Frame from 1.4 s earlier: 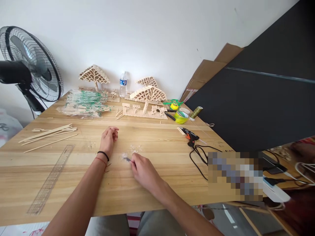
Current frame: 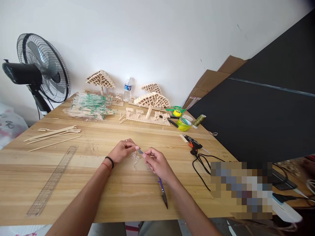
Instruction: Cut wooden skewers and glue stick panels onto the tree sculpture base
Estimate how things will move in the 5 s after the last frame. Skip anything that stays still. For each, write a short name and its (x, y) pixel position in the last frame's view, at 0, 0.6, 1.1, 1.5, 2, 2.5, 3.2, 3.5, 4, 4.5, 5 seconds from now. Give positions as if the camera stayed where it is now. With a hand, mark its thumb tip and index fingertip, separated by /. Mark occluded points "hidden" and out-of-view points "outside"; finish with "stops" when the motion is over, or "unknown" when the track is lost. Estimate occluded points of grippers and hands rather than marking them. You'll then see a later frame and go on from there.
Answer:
small silver utility knife blade: (141, 152) (147, 152) (147, 152) (148, 153) (156, 143) (149, 152) (152, 142) (153, 146) (153, 147) (148, 147) (144, 147)
left hand: (140, 147)/(139, 152) (131, 141)/(134, 141) (127, 147)/(128, 149) stops
right hand: (142, 153)/(146, 157) (151, 153)/(152, 157) (154, 154)/(153, 157) (157, 155)/(155, 157) (160, 147)/(159, 150) (155, 156)/(153, 159) (157, 148)/(156, 150) (159, 148)/(159, 151) (158, 149)/(158, 154) (154, 148)/(153, 153) (151, 147)/(150, 151)

